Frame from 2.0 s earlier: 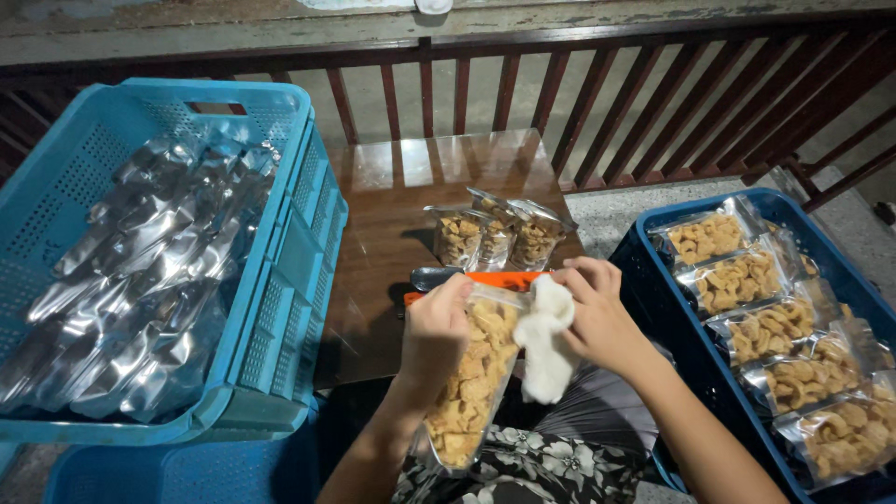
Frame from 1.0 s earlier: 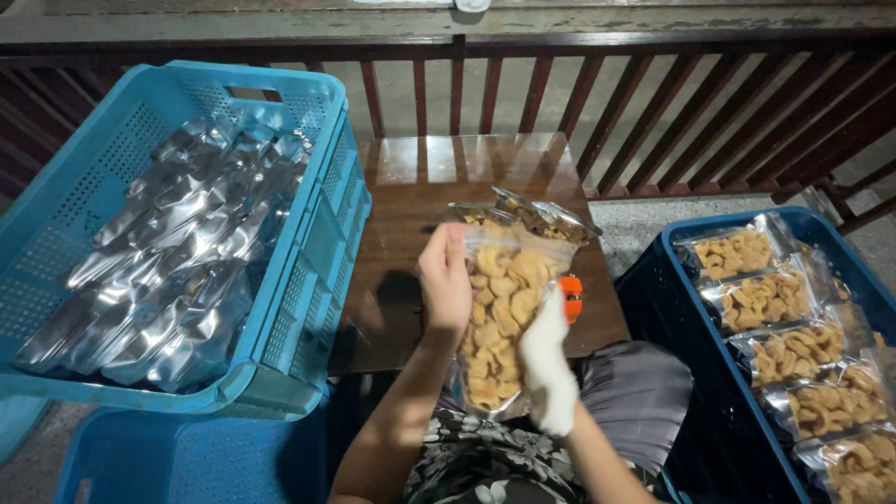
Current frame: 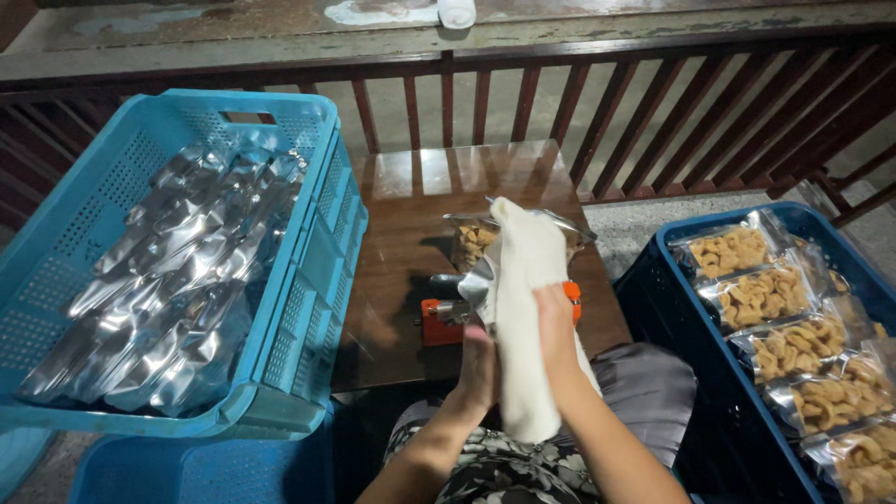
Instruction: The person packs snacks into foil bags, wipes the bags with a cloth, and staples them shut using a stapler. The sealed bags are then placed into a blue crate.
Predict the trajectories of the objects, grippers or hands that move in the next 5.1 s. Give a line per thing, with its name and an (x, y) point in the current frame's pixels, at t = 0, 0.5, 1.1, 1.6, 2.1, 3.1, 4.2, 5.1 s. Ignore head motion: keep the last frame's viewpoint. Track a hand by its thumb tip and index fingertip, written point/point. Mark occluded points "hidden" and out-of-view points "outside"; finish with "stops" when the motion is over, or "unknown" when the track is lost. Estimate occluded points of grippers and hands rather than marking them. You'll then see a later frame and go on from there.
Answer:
white cloth: (529, 315) (503, 365) (504, 336) (529, 380) (516, 346) (566, 268) (472, 273) (419, 283)
foil snack bag with clear front: (483, 297) (459, 259) (452, 272) (504, 264) (494, 293) (483, 223) hidden hidden
left hand: (495, 339)/(521, 308) (445, 277)/(477, 298) (434, 289)/(489, 271) (436, 247)/(446, 229) (465, 319)/(497, 269) (462, 166)/(470, 156) (443, 242)/(432, 223) (280, 197)/(274, 198)
right hand: (488, 294)/(517, 247) (494, 352)/(529, 302) (497, 347)/(529, 279) (554, 354)/(567, 313) (501, 341)/(515, 292) (530, 219)/(542, 158) (471, 219)/(471, 192) (440, 242)/(425, 219)

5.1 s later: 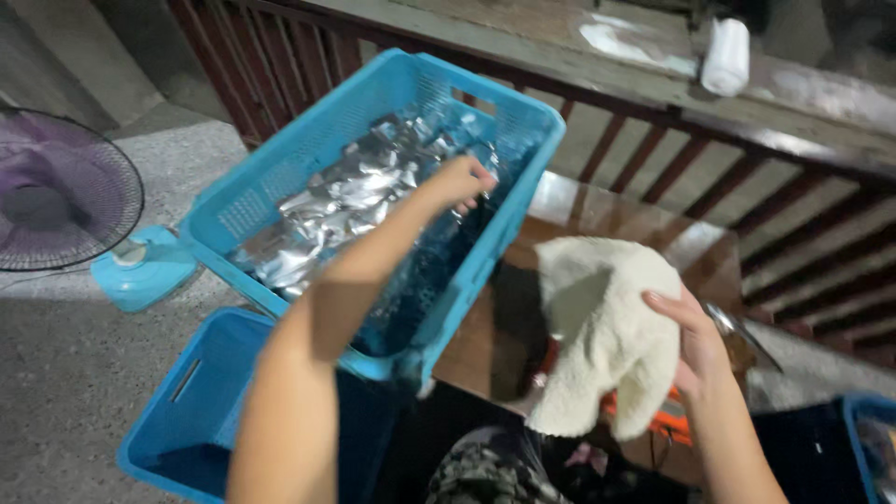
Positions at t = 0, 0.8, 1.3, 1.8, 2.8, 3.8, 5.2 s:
white cloth: (605, 329) (621, 327) (643, 354) (685, 460) (634, 488) (671, 476) (690, 475)
foil snack bag with clear front: hidden (501, 207) (517, 148) (647, 356) (594, 457) (624, 481) (627, 469)
left hand: (492, 185)/(484, 182) (520, 200)/(504, 212) (546, 158)/(530, 181) (703, 412)/(703, 405) (682, 377)/(662, 376) (686, 406)/(682, 398) (681, 362)/(687, 372)
right hand: (654, 303)/(640, 271) (664, 293)/(642, 280) (675, 333)/(661, 306) (687, 437)/(715, 385) (677, 456)/(664, 438) (690, 434)/(702, 415) (698, 430)/(714, 413)

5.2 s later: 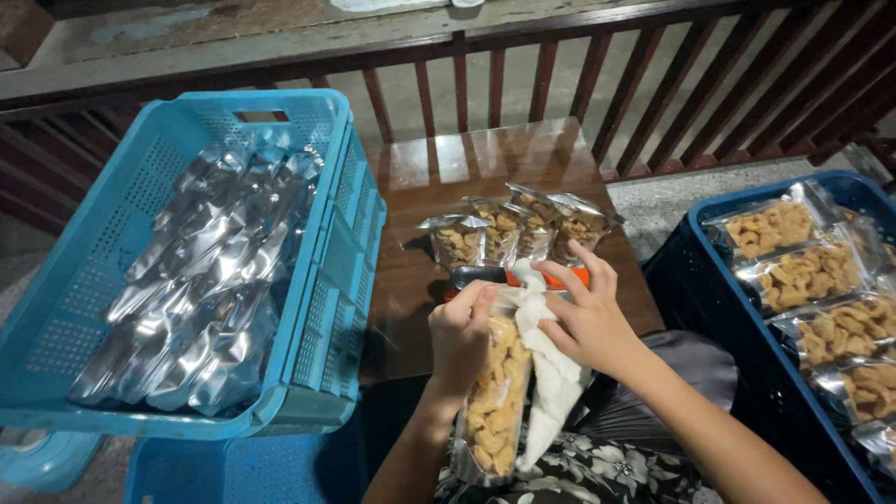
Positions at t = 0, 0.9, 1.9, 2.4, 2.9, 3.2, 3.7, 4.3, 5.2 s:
white cloth: (549, 364) (547, 347) (555, 355) (548, 353) (564, 336) (522, 329) (510, 298) (527, 367) (496, 331)
foil snack bag with clear front: (494, 392) (484, 377) (485, 370) (482, 365) (523, 323) (499, 278) (475, 275) (474, 271) (457, 274)
left hand: (486, 283)/(500, 288) (511, 298)/(501, 292) (487, 276)/(485, 288) (468, 274)/(478, 273) (493, 241)/(476, 228) (473, 267)/(509, 249) (480, 326)/(499, 281) (425, 259)/(452, 234) (435, 294)/(446, 269)
right hand: (541, 324)/(546, 304) (528, 323)/(516, 317) (540, 322)/(544, 305) (544, 318)/(551, 304) (539, 323)/(532, 300) (523, 372)/(508, 309) (499, 266)/(506, 215) (542, 328)/(531, 303) (479, 336)/(491, 290)

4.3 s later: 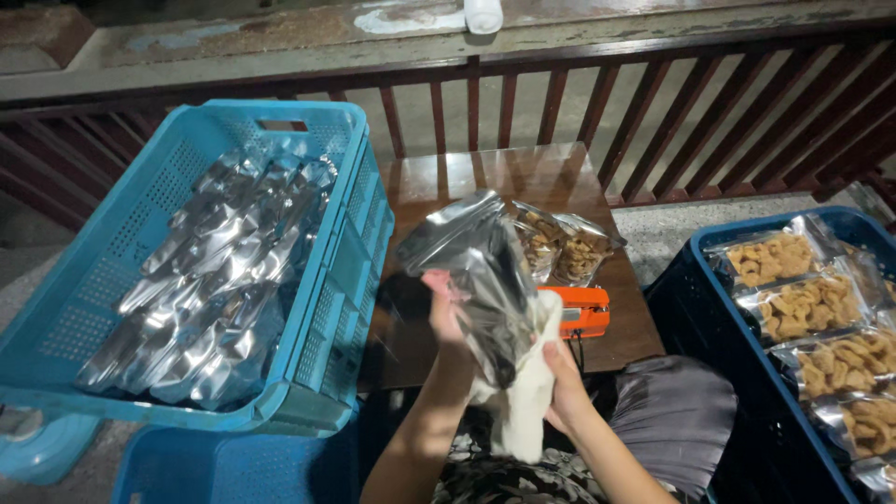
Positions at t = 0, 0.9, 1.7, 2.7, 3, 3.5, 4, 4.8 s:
white cloth: (528, 385) (498, 347) (498, 299) (479, 310) (458, 316) (401, 332) (366, 327) (488, 274)
foil snack bag with clear front: (479, 287) (462, 288) (414, 265) (415, 252) stops
foil snack bag with clear front: hidden hidden hidden hidden hidden hidden (280, 350) (394, 273)
left hand: (432, 272)/(459, 250) (439, 307)/(452, 284) (400, 238)/(403, 217) (461, 282)/(457, 263) (454, 306)/(443, 296) (287, 259)/(274, 266) (271, 372)/(261, 361) (413, 309)/(383, 298)
right hand: (544, 347)/(535, 322) (481, 350)/(495, 306) (465, 244)/(454, 225) (488, 272)/(485, 268) (470, 316)/(470, 286) (466, 291)/(439, 278) (369, 276)/(335, 276) (488, 312)/(482, 269)

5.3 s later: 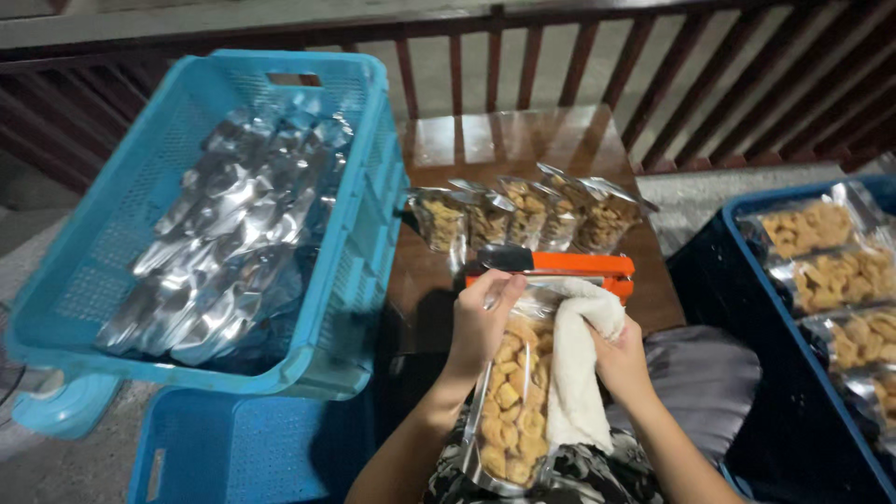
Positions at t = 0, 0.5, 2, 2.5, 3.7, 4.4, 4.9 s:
white cloth: (578, 357) (563, 340) (557, 353) (556, 357) (577, 326) (537, 354) (563, 350)
foil snack bag with clear front: (514, 392) (516, 406) (494, 391) (496, 404) (508, 360) (524, 262) (495, 282)
left hand: (520, 281)/(518, 285) (529, 299)/(534, 289) (503, 288)/(509, 292) (525, 312)/(529, 303) (477, 261)/(490, 271) (511, 287)/(538, 241) (543, 328)/(525, 296)
right hand: (581, 324)/(578, 301) (546, 342)/(569, 305) (561, 340)/(570, 307) (535, 324)/(528, 305) (584, 304)/(579, 286) (566, 372)/(534, 310) (544, 314)/(555, 264)

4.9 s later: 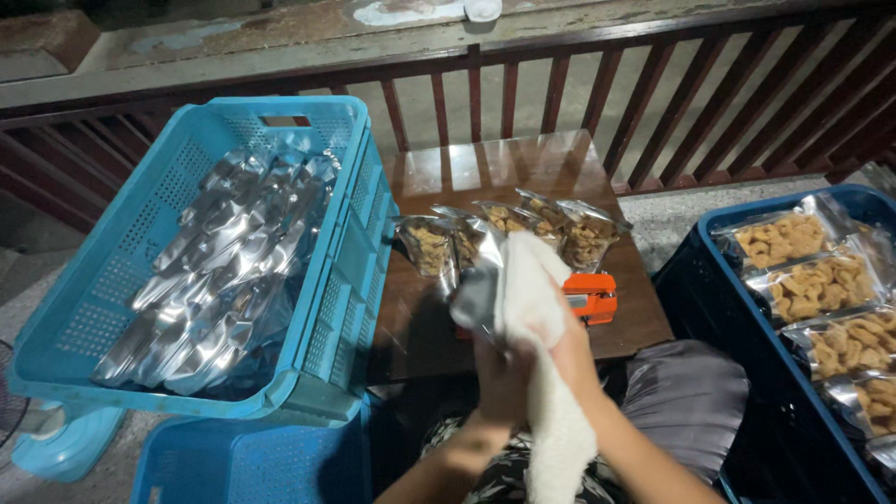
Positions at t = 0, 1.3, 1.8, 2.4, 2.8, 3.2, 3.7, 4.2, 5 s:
white cloth: (546, 357) (574, 373) (537, 358) (526, 315) (500, 346) (529, 320) (497, 303) (500, 297) (470, 298)
foil snack bag with clear front: (480, 294) (525, 246) (505, 234) (484, 286) (452, 257) (425, 251) (430, 266) (428, 236) (408, 234)
left hand: (527, 337)/(512, 308) (471, 250)/(460, 228) (495, 279)/(475, 252) (465, 300)/(535, 256) (403, 255)/(454, 230) (426, 242)/(421, 207) (431, 259)/(400, 247) (433, 232)/(388, 211) (448, 262)/(452, 266)
right hand: (525, 323)/(536, 275) (578, 357)/(594, 323) (513, 310)/(535, 245) (506, 289)/(520, 237) (493, 346)/(516, 293) (489, 279)/(494, 217) (451, 257)/(455, 246) (452, 236)/(459, 224) (465, 275)/(463, 257)

